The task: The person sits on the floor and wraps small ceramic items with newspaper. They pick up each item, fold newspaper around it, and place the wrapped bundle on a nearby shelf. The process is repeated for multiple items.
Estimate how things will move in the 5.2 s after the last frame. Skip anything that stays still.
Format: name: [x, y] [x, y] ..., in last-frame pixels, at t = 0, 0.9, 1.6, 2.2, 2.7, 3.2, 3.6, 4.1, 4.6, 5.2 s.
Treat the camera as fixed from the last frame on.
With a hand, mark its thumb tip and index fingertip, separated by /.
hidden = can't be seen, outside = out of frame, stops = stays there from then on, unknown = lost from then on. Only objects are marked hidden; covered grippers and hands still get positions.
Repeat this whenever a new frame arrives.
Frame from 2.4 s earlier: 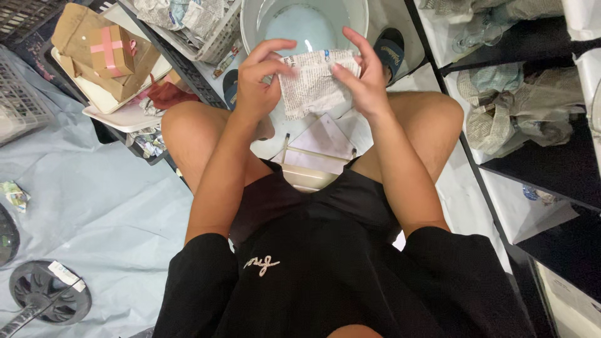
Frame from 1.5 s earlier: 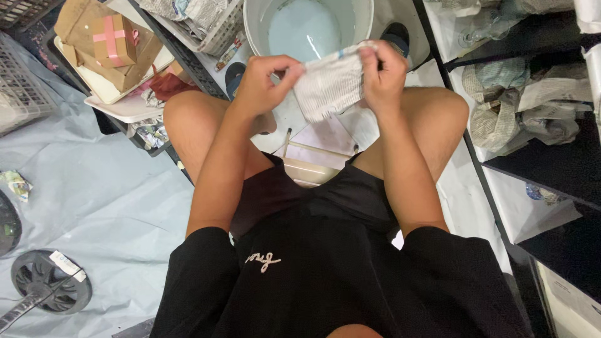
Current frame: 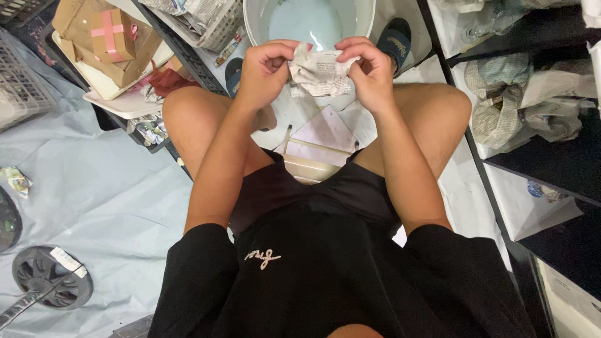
left hand: [292, 61]/[301, 59] [307, 66]/[309, 55] [310, 72]/[313, 62] [309, 65]/[309, 57] [295, 66]/[304, 70] [303, 66]/[312, 48] [308, 54]/[312, 49] [319, 74]/[316, 64] [320, 79]/[316, 61] [315, 62]/[315, 61]
right hand: [349, 65]/[340, 61] [330, 74]/[337, 51] [325, 80]/[331, 49] [337, 64]/[334, 55] [345, 66]/[331, 69] [329, 69]/[337, 66] [330, 66]/[342, 52] [330, 66]/[330, 58] stops

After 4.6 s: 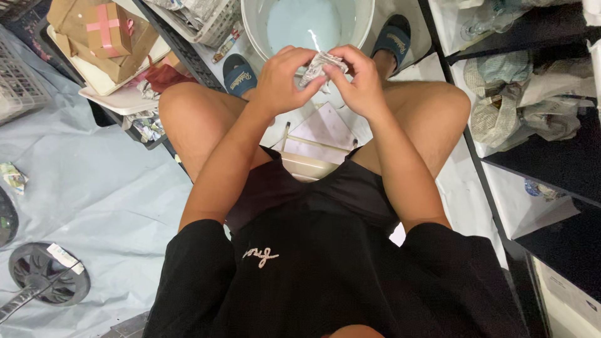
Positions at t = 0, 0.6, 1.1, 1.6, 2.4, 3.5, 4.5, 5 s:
small newspaper piece: [320, 69] [321, 58] [332, 68] [338, 64] outside hidden hidden hidden
left hand: [320, 77]/[316, 59] [314, 60]/[314, 59] [330, 84]/[328, 84] [338, 82]/[334, 86] [321, 88]/[322, 68] [352, 104]/[359, 94] [363, 106]/[377, 97] [356, 104]/[377, 91]
right hand: [328, 66]/[330, 54] [328, 65]/[329, 58] [342, 50]/[339, 57] [348, 57]/[343, 50] outside [454, 40]/outside outside outside

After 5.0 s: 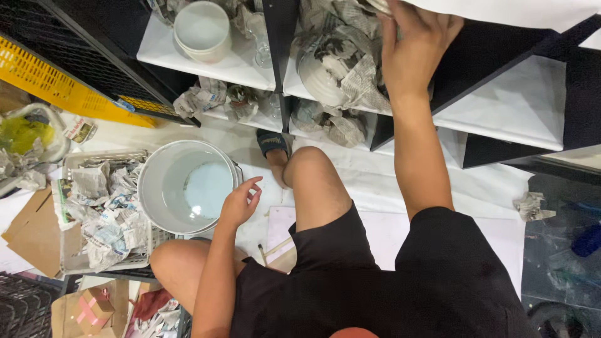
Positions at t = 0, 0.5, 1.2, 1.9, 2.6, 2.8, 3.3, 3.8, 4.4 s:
small cream ceramic dish: [379, 5] [358, 148] [312, 247] [349, 265] [469, 113] [465, 98] [503, 84] hidden hidden
crumpled newspaper sheet with blue headline: hidden [277, 143] [290, 235] [313, 213] [341, 222] [342, 220] [321, 191] [225, 178] [224, 175]
left hand: [259, 195]/[261, 179] [276, 191]/[282, 177] [279, 225]/[292, 217] [294, 210]/[315, 207] [336, 222]/[340, 215] [338, 221]/[342, 216] [320, 208]/[321, 197] [237, 205]/[222, 194] [217, 202]/[213, 194]
right hand: [386, 21]/[387, 2] [357, 166]/[358, 168] [327, 273]/[321, 258] [358, 280]/[354, 267] [446, 123]/[455, 115] [432, 116]/[441, 104] [422, 161]/[428, 139] [244, 173]/[237, 163] [250, 161]/[249, 163]

